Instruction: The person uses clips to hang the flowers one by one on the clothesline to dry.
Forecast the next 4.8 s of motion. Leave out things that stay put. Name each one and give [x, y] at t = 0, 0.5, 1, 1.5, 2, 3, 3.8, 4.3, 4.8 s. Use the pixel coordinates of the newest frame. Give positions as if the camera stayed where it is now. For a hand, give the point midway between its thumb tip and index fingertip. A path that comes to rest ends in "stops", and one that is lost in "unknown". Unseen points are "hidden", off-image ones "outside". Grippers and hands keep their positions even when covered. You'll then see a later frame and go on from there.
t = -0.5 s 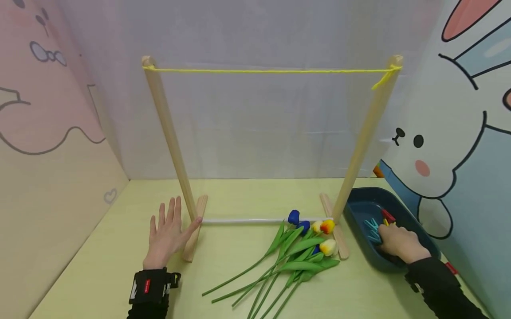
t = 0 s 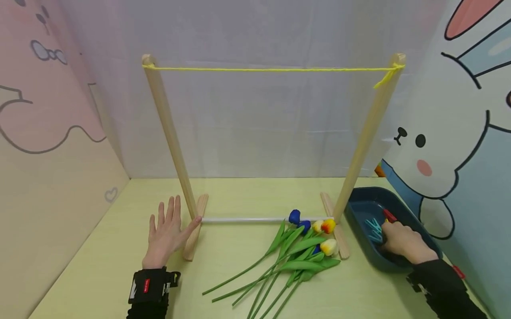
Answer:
red and yellow tulip: [284, 258] [284, 258] [284, 258] [284, 258] [284, 258] [281, 253] [273, 233] [260, 214] [256, 209]
purple clip: hidden [379, 225] [354, 203] [334, 203] [339, 199] [347, 193] [354, 189] stops
left hand: [188, 208] [182, 201] [193, 194] [236, 209] [268, 262] [266, 264] [251, 242] [239, 225] [230, 214]
right hand: [381, 244] [376, 220] [354, 203] [331, 194] [336, 186] [345, 184] [355, 182] stops

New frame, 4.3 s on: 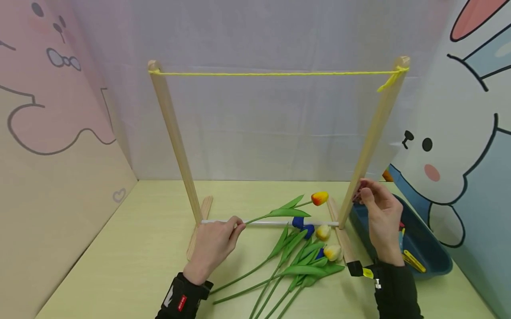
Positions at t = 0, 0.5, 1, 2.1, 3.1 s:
red and yellow tulip: [263, 217] [259, 211] [245, 206] [227, 188] hidden
purple clip: [359, 192] [358, 192] [356, 193] [340, 185] hidden
left hand: [241, 227] [232, 216] [219, 207] [199, 181] unknown
right hand: [361, 185] [360, 185] [358, 185] [343, 179] unknown

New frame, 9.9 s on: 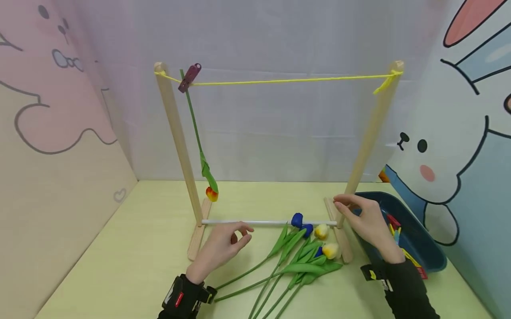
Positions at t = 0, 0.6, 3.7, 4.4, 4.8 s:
light blue clip: hidden hidden hidden [385, 208] [363, 203]
left hand: [252, 235] [258, 242] [257, 242] [260, 252] [263, 257]
right hand: [334, 203] [358, 205] [393, 231] [384, 207] [366, 206]

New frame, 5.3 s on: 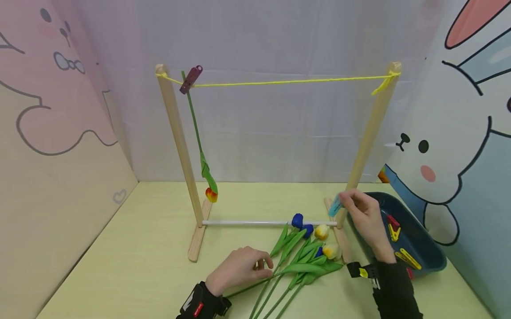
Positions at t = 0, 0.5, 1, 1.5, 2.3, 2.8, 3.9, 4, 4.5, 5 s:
light blue clip: [335, 206] [319, 208] [330, 206] [334, 203] [335, 203] [337, 202] stops
blue tulip: [277, 268] [277, 268] [277, 268] [273, 266] [259, 254] [257, 245] [247, 209] [246, 207] [237, 197] [236, 202]
blue tulip: [267, 259] [267, 259] [267, 259] [267, 259] [253, 248] stops
left hand: [272, 273] [269, 288] [265, 292] [259, 286] [250, 265] [250, 255] [233, 228] [231, 226] [222, 216] [218, 210]
right hand: [339, 198] [321, 195] [330, 194] [334, 194] [335, 194] [338, 193] stops

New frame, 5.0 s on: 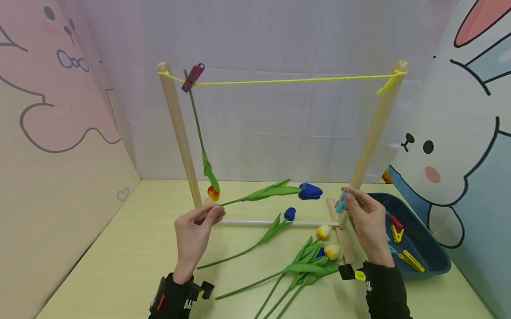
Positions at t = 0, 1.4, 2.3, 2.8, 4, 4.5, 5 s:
light blue clip: [342, 201] [341, 201] [330, 178] [316, 163] [275, 135] [255, 111] [236, 86]
blue tulip: [238, 201] [219, 202] [219, 189] [218, 176] [219, 154] [223, 146] [222, 144]
left hand: [219, 209] [191, 197] [209, 176] [214, 166] [218, 143] [221, 136] [221, 133]
right hand: [344, 192] [343, 191] [331, 172] [317, 159] [274, 134] [252, 107] [235, 73]

